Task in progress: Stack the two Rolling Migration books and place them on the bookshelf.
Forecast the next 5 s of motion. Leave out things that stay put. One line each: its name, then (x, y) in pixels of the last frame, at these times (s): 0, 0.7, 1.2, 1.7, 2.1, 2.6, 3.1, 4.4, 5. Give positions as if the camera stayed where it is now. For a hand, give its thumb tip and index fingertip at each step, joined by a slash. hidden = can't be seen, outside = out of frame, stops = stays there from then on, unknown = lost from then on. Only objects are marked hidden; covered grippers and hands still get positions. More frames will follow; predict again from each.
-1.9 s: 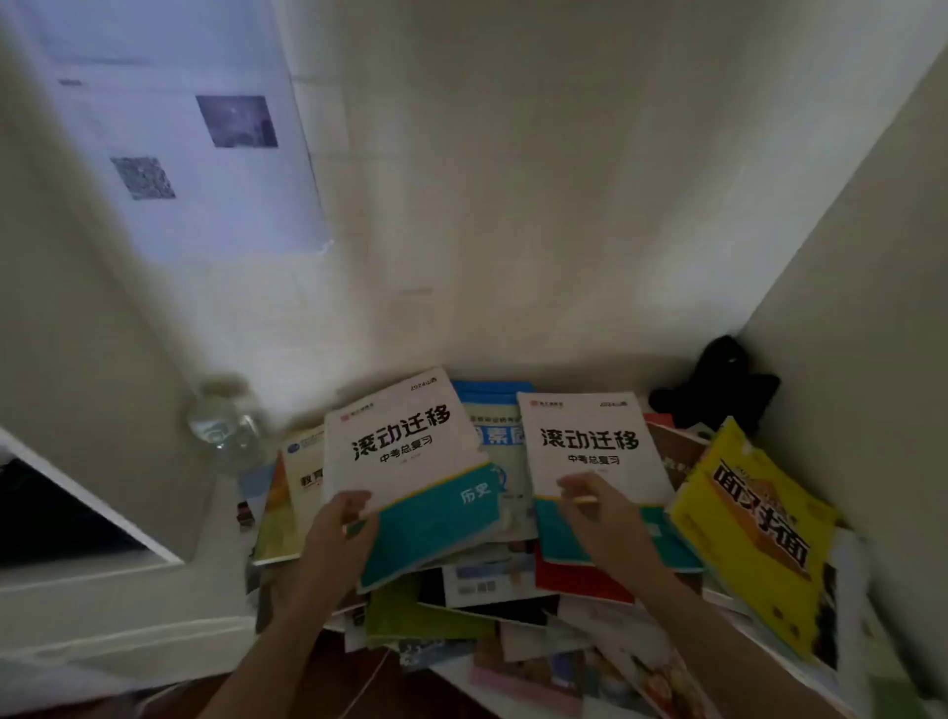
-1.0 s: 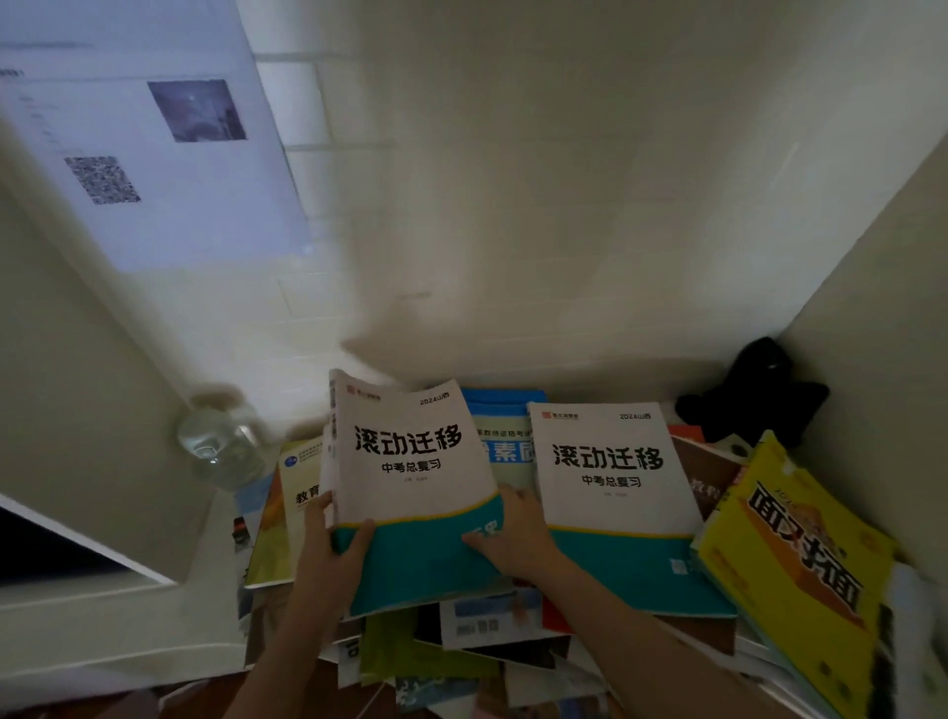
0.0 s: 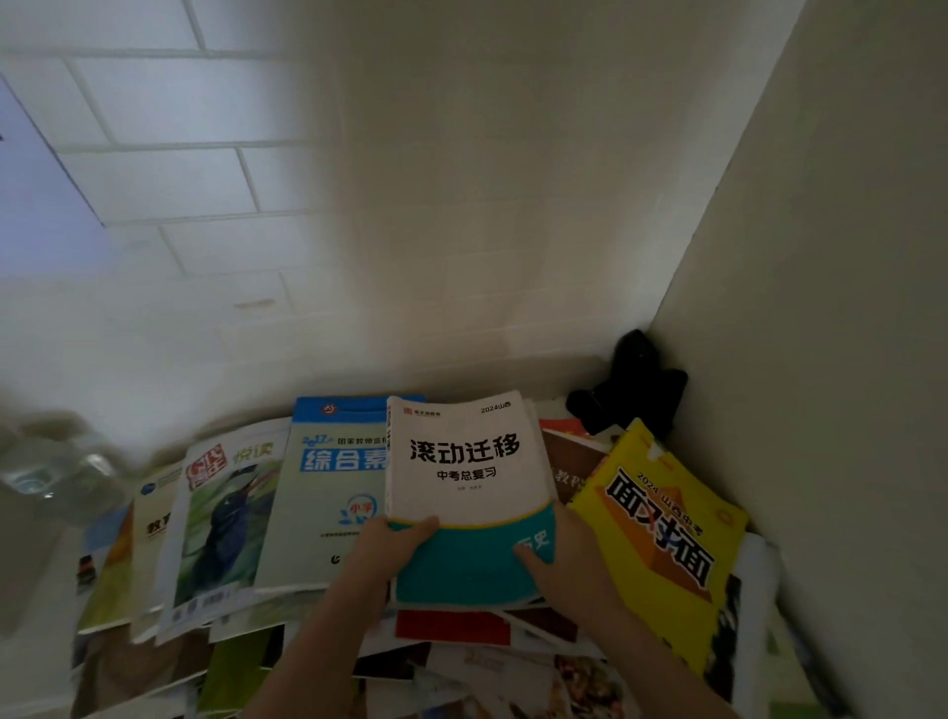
white and teal Rolling Migration book: (471, 504) (418, 515) (602, 491) (658, 550) (648, 542) (513, 506) (515, 515) (522, 446) (353, 365)
left hand: (436, 522)/(418, 524) (372, 531)/(356, 529) (545, 489)/(530, 469) (613, 515)/(573, 479) (607, 533)/(582, 506) (474, 522)/(445, 510) (482, 512)/(451, 506) (466, 461)/(445, 423) (266, 449)/(218, 406)
right hand: (511, 540)/(524, 518) (462, 546)/(489, 516) (639, 545)/(662, 527) (676, 596)/(703, 598) (674, 588)/(703, 578) (556, 533)/(580, 511) (555, 534)/(574, 521) (562, 477)/(589, 437) (431, 441)/(441, 392)

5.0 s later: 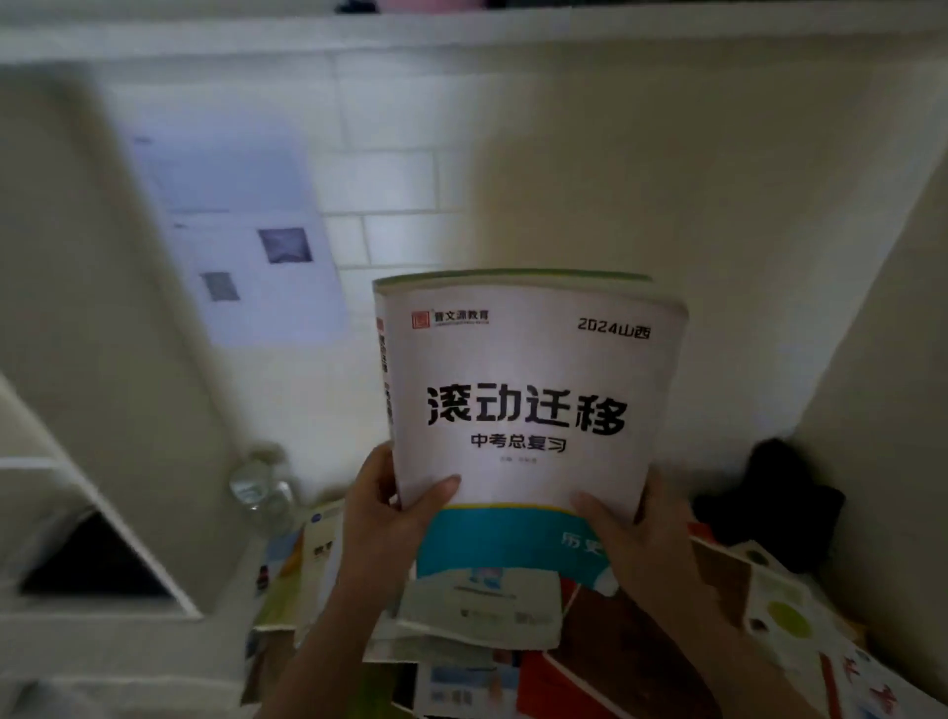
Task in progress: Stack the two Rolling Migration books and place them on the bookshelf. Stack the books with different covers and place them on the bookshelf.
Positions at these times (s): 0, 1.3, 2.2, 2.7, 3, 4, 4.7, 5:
white and teal Rolling Migration book: (526, 430) outside outside outside outside outside hidden hidden
blue and pale green exam book: (481, 600) (481, 600) (481, 600) (481, 600) (481, 600) (481, 600) (481, 600) (487, 552)
left hand: (457, 485)/(429, 447) outside outside outside outside outside (463, 568)/(451, 530) (467, 580)/(426, 540)
right hand: (580, 503)/(593, 461) outside outside outside outside outside (622, 618)/(618, 578) (607, 662)/(623, 625)

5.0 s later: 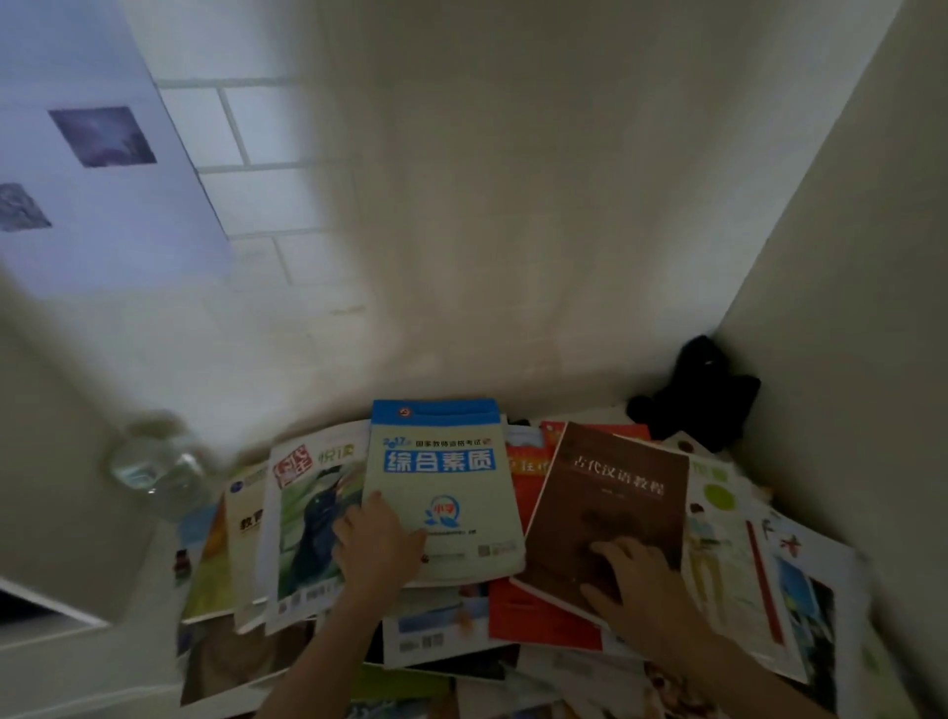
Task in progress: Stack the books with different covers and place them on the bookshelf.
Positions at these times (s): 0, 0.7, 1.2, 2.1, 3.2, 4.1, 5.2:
blue and pale green exam book: (441, 492) (431, 477) (514, 507) (418, 548) (346, 491) (379, 503) (431, 472)
brown Chinese textbook: (604, 522) (602, 525) (635, 525) (607, 535) (429, 516) (458, 539) (419, 491)
Reader magazine with illustrated couple: (726, 556) (726, 556) (726, 556) (726, 556) (726, 556) (726, 556) (700, 544)
left hand: (425, 525)/(372, 492) (388, 503)/(369, 475) (459, 535)/(444, 509) (365, 596)/(333, 536) (382, 551)/(359, 533) (427, 541)/(381, 517) (648, 549)/(630, 503)
right hand: (576, 576)/(585, 537) (609, 582)/(656, 542) (601, 575)/(657, 569) (625, 572)/(674, 546) (467, 536)/(484, 511) (477, 573)/(493, 553) (738, 558)/(774, 559)

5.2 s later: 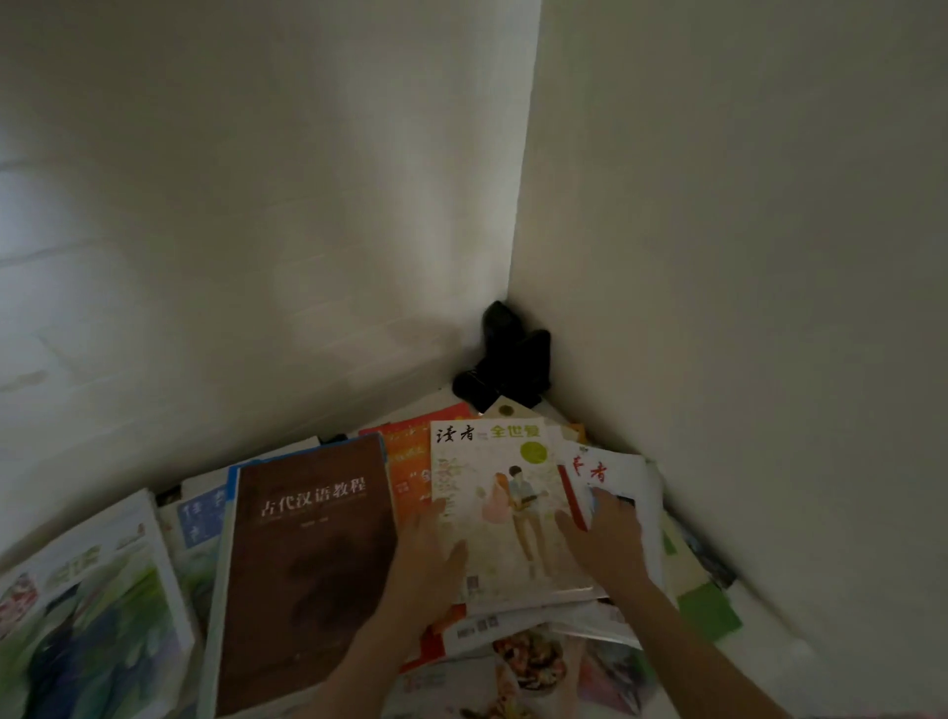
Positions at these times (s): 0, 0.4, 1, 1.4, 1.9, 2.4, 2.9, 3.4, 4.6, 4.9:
blue and pale green exam book: (219, 578) (219, 578) (219, 578) (219, 578) (219, 578) (219, 578) (219, 578) (219, 578) (231, 542) (227, 545)
brown Chinese textbook: (308, 571) (308, 571) (308, 571) (308, 571) (308, 571) (308, 571) (308, 571) (308, 571) (257, 547) (244, 541)
Reader magazine with illustrated couple: (507, 511) (521, 509) (492, 488) (328, 554) (334, 552) (334, 552) (334, 552) (334, 552) (256, 511) (237, 500)
magazine with bird cover: (92, 637) (92, 637) (92, 637) (92, 637) (147, 619) (172, 633) (126, 644) (185, 619) (362, 563) (370, 564)
left hand: (465, 535)/(445, 492) (509, 537)/(450, 490) (439, 494)/(425, 475) (260, 569)/(250, 558) outside outside outside outside (277, 574)/(220, 594) (287, 576)/(239, 580)
right hand: (549, 507)/(582, 493) (546, 534)/(574, 525) (540, 500)/(545, 471) (366, 548)/(379, 537) (87, 656)/(122, 576) (72, 691)/(175, 622) (38, 717)/(149, 614) (238, 562)/(230, 538) (371, 563)/(391, 554) (377, 567)/(390, 565)

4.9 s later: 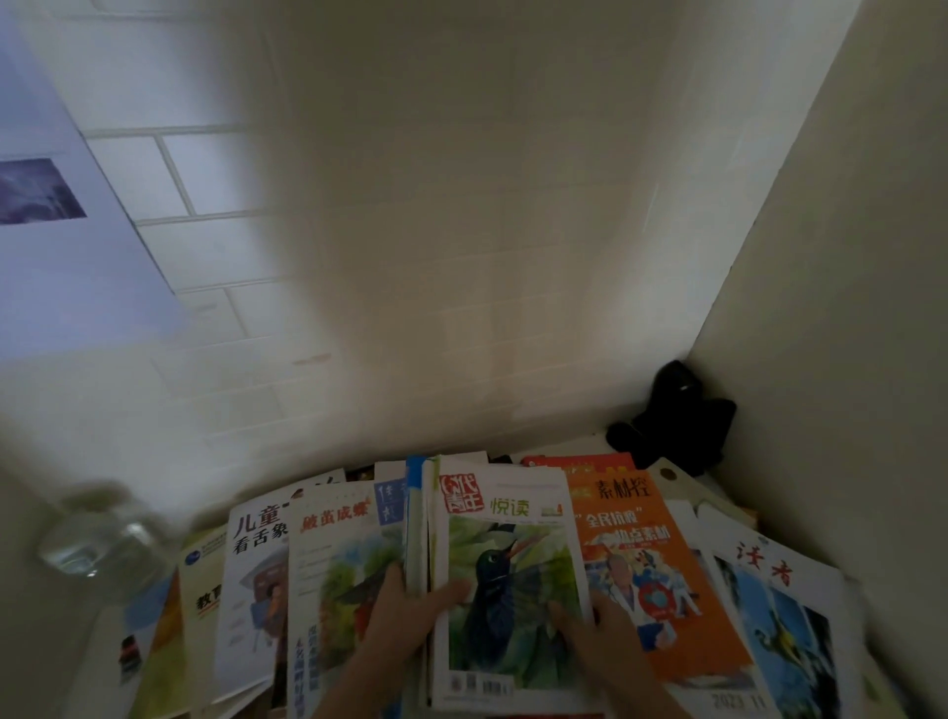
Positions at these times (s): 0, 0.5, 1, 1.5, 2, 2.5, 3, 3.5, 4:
blue and pale green exam book: (416, 534) (373, 456) (420, 426) (419, 427) outside hidden hidden hidden hidden
brown Chinese textbook: (428, 534) (388, 457) (424, 444) (427, 448) outside hidden hidden hidden hidden
Reader magazine with illustrated couple: (436, 497) (399, 433) (427, 463) (428, 465) hidden hidden hidden hidden hidden
magazine with bird cover: (511, 590) (472, 540) (432, 535) (431, 536) (105, 545) hidden hidden hidden hidden
left hand: (481, 581)/(423, 569) (420, 561)/(389, 497) (362, 573)/(334, 499) (386, 578)/(337, 525) outside unknown
right hand: (545, 599)/(553, 601) (517, 552)/(498, 546) (468, 564)/(473, 534) (458, 560)/(474, 497) (211, 565)/(229, 459) unknown

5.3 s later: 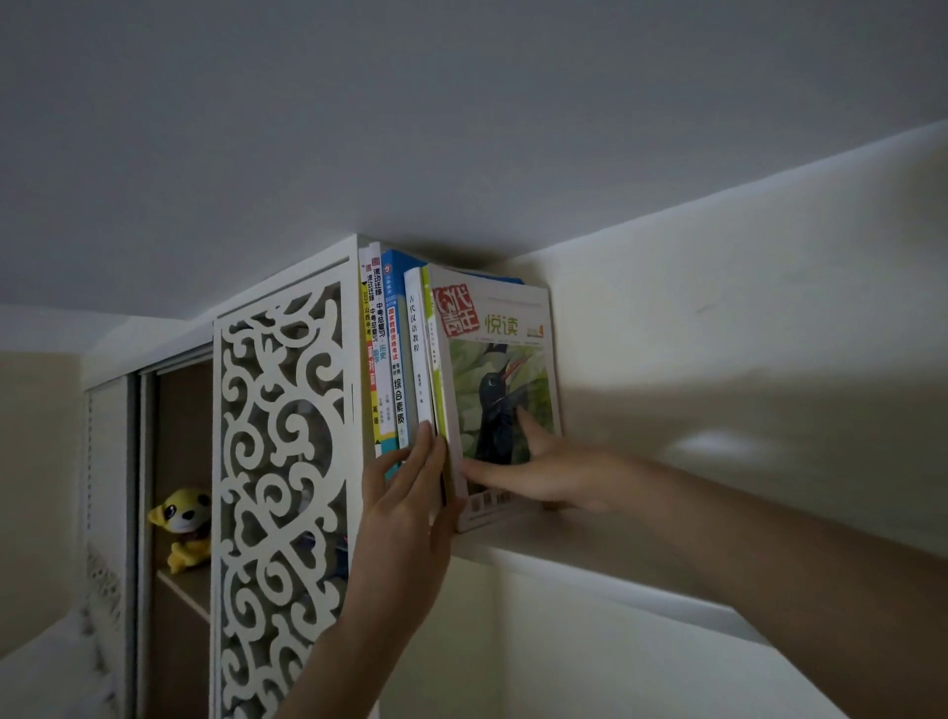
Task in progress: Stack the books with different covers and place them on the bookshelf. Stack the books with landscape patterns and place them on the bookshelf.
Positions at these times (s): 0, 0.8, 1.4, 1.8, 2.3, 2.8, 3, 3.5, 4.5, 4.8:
blue and pale green exam book: (398, 356) (399, 382) (401, 371) hidden hidden hidden hidden hidden hidden hidden
brown Chinese textbook: (421, 363) (426, 394) (429, 389) hidden hidden hidden hidden hidden hidden hidden
Reader magazine with illustrated couple: (436, 371) (444, 393) (446, 392) hidden hidden hidden hidden hidden hidden hidden
magazine with bird cover: (501, 393) (500, 392) (506, 393) (647, 585) hidden hidden hidden hidden hidden hidden
left hand: (457, 506)/(440, 436) (420, 539)/(409, 457) (420, 550)/(445, 502) outside unknown
right hand: (458, 469)/(511, 405) (440, 520)/(502, 408) (498, 501)/(496, 487) unknown

